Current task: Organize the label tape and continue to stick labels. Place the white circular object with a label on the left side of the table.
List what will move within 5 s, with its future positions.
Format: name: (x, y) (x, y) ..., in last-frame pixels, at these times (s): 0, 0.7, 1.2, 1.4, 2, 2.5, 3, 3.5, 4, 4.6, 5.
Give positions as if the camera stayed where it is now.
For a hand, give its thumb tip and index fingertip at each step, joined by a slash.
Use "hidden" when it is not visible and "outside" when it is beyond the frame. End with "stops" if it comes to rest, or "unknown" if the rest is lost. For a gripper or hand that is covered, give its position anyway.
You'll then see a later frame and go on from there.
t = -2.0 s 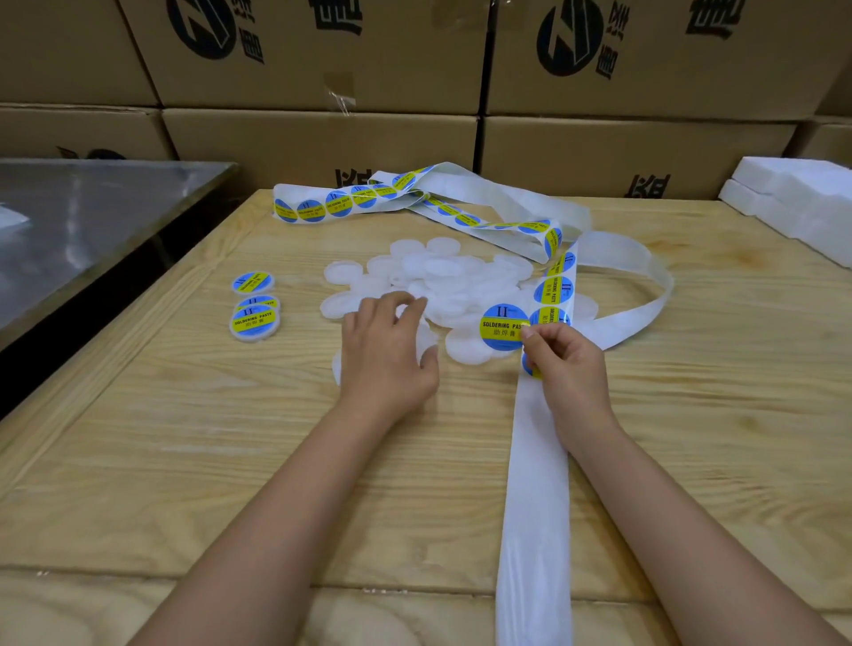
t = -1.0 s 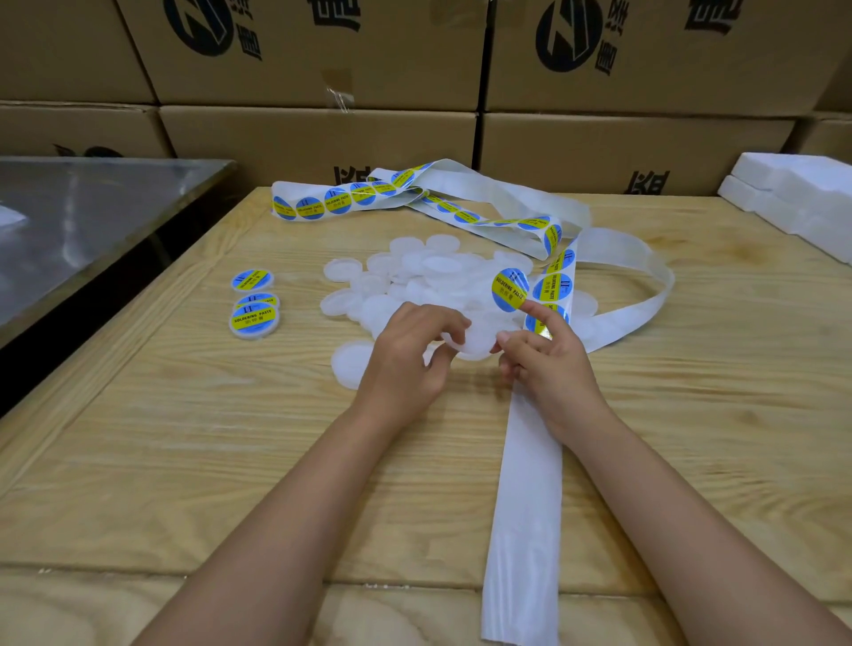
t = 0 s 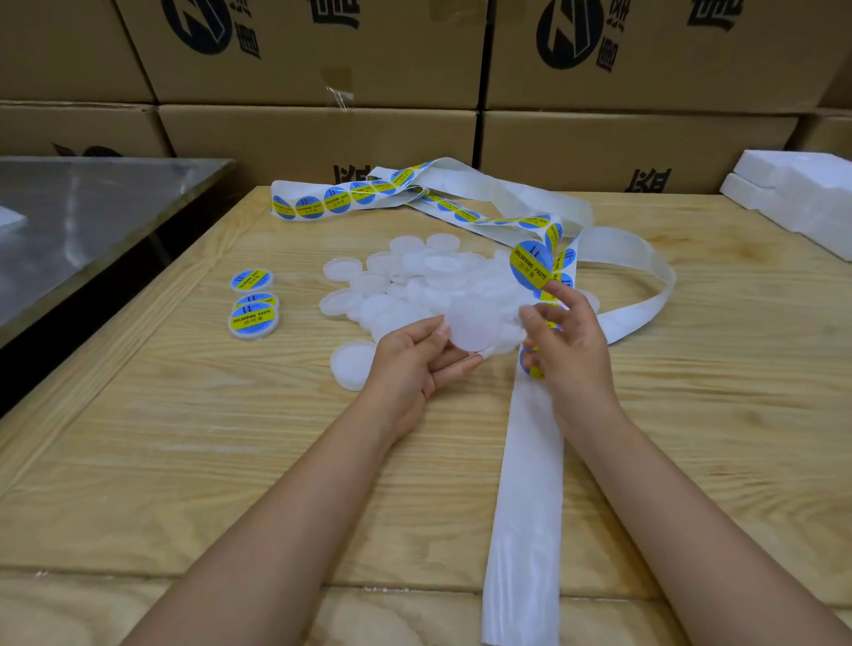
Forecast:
round blue and yellow sticker: (531, 265) (487, 330) (485, 329) (487, 328) (489, 325) (514, 340) (500, 322) (501, 330) (382, 264) (242, 312) (228, 312)
white round plastic lid: (473, 324) (484, 333) (485, 332) (485, 331) (489, 327) (514, 342) (500, 323) (501, 331) (382, 264) (242, 312) (228, 312)
left hand: (447, 326)/(467, 319) (458, 332)/(482, 330) (461, 330)/(482, 328) (464, 330)/(484, 329) (472, 333)/(489, 336) (493, 343)/(509, 338) (474, 327)/(498, 321) (475, 330)/(500, 328) (362, 280)/(373, 269) (222, 320)/(224, 309) (226, 296)/(206, 288)
right hand: (519, 308)/(536, 286) (504, 319)/(505, 333) (502, 321)/(503, 336) (502, 322)/(503, 336) (505, 318)/(513, 303) (516, 305)/(539, 330) (482, 325)/(510, 303) (528, 309)/(521, 298) (550, 312)/(549, 292) (545, 335)/(553, 305) (563, 334)/(555, 310)

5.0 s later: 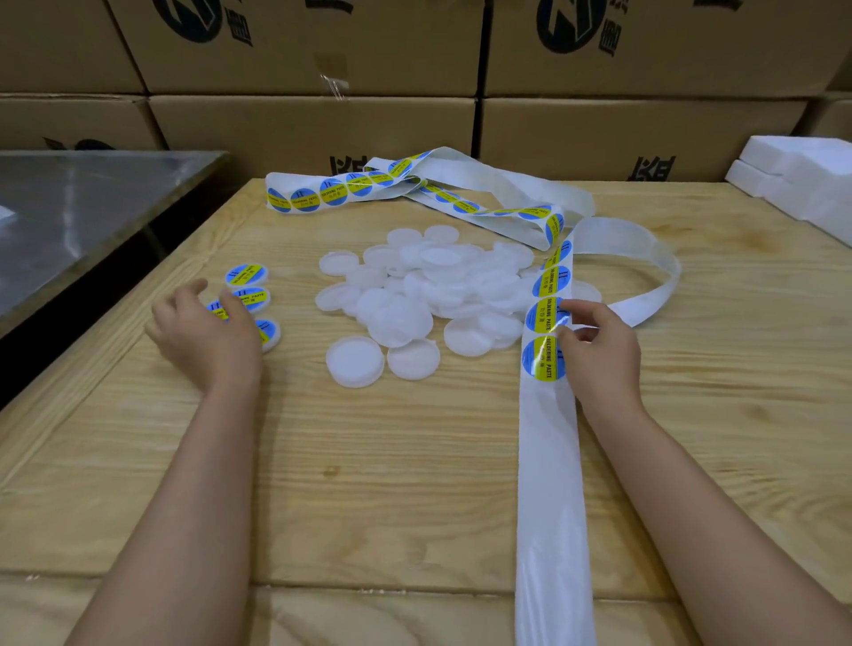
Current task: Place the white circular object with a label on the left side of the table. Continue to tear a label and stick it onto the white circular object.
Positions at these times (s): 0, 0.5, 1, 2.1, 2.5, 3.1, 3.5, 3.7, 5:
round blue and yellow sticker: (545, 358) (531, 352) (510, 355) (494, 323) (491, 317) (524, 298) (532, 280) (519, 268) (492, 318)
white round plastic lid: hidden hidden hidden hidden hidden (465, 339) (484, 334) (481, 328) (489, 325)
left hand: (219, 291)/(199, 284) (522, 351)/(516, 311) (507, 353)/(499, 334) (465, 316)/(470, 323) (460, 311)/(466, 313) (460, 353)/(463, 339) (462, 322)/(462, 320) (455, 313)/(464, 315) (465, 319)/(481, 308)
right hand: (564, 328)/(555, 303) (547, 324)/(542, 300) (522, 319)/(519, 314) (544, 314)/(541, 293) (518, 315)/(512, 320) (540, 306)/(540, 312) (540, 302)/(549, 298) (514, 312)/(529, 287) (513, 305)/(504, 315)

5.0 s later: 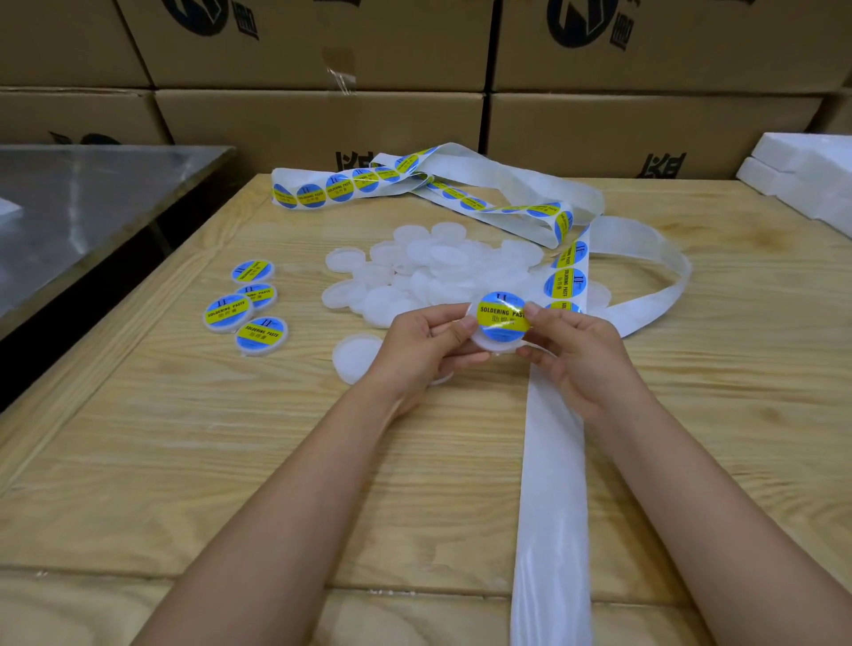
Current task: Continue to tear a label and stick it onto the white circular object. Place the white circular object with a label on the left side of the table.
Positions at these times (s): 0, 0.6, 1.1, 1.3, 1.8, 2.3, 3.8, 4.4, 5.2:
white label tape with round stickers: (564, 284) (564, 284) (564, 284) (564, 284) (564, 284) (564, 284) (564, 284) (556, 283) (530, 293)
round blue and yellow sticker: (502, 317) (497, 328) (496, 331) (496, 328) (506, 331) (499, 312) (268, 301) (289, 311) (289, 311)
white round plastic lid: (499, 324) (497, 330) (496, 332) (496, 330) (506, 332) (498, 313) (268, 303) (289, 313) (289, 313)
round blue and yellow sticker: (562, 308) (562, 308) (562, 308) (562, 308) (562, 308) (562, 308) (562, 308) (556, 323) (526, 346)
round blue and yellow sticker: (564, 284) (564, 284) (564, 284) (564, 284) (564, 284) (564, 284) (564, 284) (555, 283) (524, 303)
left hand: (474, 318)/(490, 307) (475, 321)/(491, 313) (478, 324)/(491, 318) (478, 322)/(488, 320) (486, 326)/(498, 318) (480, 314)/(486, 307) (238, 294)/(231, 284) (445, 292)/(450, 276) (513, 335)/(508, 329)
right hand: (524, 304)/(514, 314) (515, 315)/(514, 328) (511, 316)/(518, 331) (510, 314)/(519, 324) (519, 295)/(528, 314) (478, 314)/(513, 295) (557, 329)/(572, 298) (554, 334)/(560, 274) (542, 310)/(528, 302)

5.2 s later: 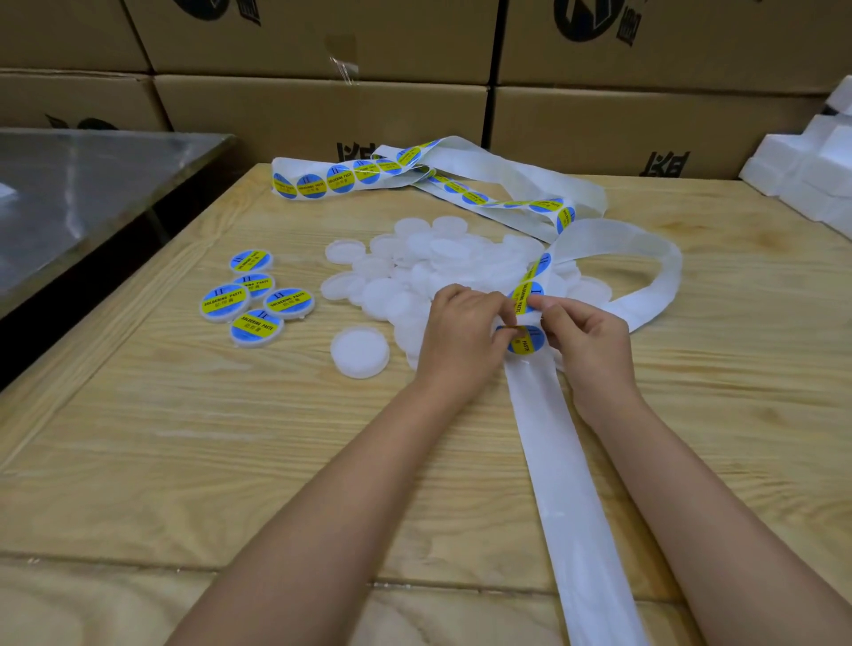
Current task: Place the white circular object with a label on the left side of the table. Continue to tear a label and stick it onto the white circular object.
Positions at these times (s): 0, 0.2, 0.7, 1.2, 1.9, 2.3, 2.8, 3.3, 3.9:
white label tape with round stickers: (532, 286) (536, 288) (547, 290) stops
round blue and yellow sticker: (527, 340) (527, 341) (484, 299) (483, 304) (501, 286) (520, 255) (512, 267) (486, 316) (484, 322)
white round plastic lid: hidden hidden hidden hidden (452, 325) (478, 318) (481, 312) (482, 318) (484, 323)
round blue and yellow sticker: (526, 297) (532, 296) (547, 298) stops
left hand: (513, 330)/(508, 324) (511, 329)/(512, 325) (463, 311)/(458, 305) (458, 307)/(456, 300) (475, 333)/(446, 281) (496, 341)/(469, 274) (448, 313)/(460, 296) (452, 314)/(463, 298) (460, 319)/(465, 303)
right hand: (543, 305)/(529, 297) (545, 305)/(539, 297) (566, 313)/(560, 291) (499, 311)/(498, 314) (514, 301)/(516, 301) (496, 315)/(524, 276) (517, 293)/(524, 284) (505, 306)/(501, 320) (501, 310)/(500, 329)

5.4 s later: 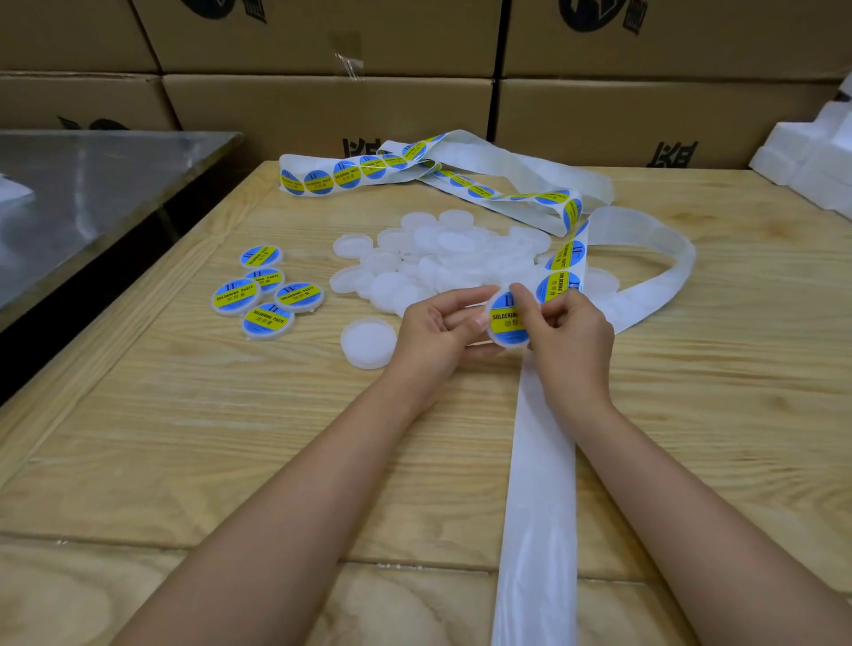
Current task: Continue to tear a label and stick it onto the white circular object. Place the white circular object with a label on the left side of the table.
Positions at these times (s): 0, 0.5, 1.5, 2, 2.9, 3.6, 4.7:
white label tape with round stickers: (559, 284) (559, 284) (559, 284) (559, 284) (535, 286) (511, 291) (547, 281)
round blue and yellow sticker: (509, 320) (498, 302) (460, 288) (269, 284) (274, 298) stops
white round plastic lid: (509, 321) (497, 303) (460, 289) (269, 285) (274, 300) stops
round blue and yellow sticker: (558, 286) (558, 286) (558, 286) (558, 286) (534, 298) (507, 328) (496, 287)
left hand: (489, 313)/(498, 291) (472, 302)/(479, 280) (453, 288)/(447, 256) (257, 294)/(244, 275) (479, 295)/(483, 260) (502, 315)/(498, 295) (471, 302)/(480, 293)
right hand: (518, 283)/(540, 322) (479, 308)/(508, 300) (539, 286)/(539, 312) (557, 303)/(580, 277) (545, 333)/(546, 253) (524, 304)/(512, 285) (570, 301)/(562, 286)

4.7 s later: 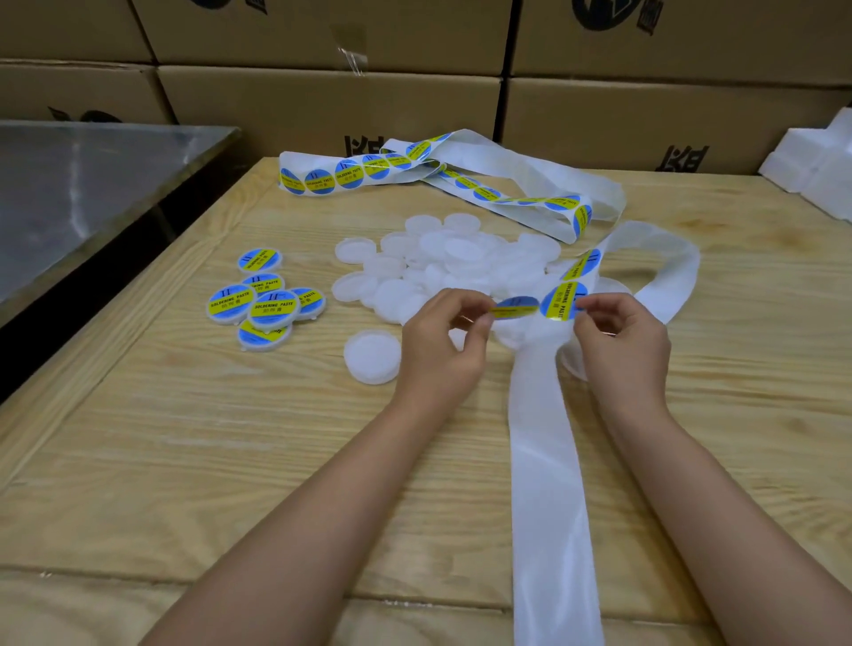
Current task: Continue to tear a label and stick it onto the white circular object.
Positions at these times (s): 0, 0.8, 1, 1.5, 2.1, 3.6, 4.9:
round blue and yellow sticker: (514, 308) (514, 307) (509, 309) (517, 257) (513, 286) (491, 342) (515, 343)
white round plastic lid: hidden (448, 342) (444, 340) (486, 323) (484, 324) (491, 345) (514, 346)
left hand: (482, 316)/(492, 308) (453, 301)/(429, 254) (470, 355)/(443, 304) (485, 323)/(483, 327) (458, 309)/(482, 320) (476, 323)/(490, 335) (490, 326)/(509, 336)
right hand: (583, 316)/(576, 300) (532, 312)/(529, 323) (526, 316)/(524, 324) (498, 327)/(517, 280) (530, 297)/(528, 296) (506, 327)/(513, 343) (506, 310)/(527, 338)

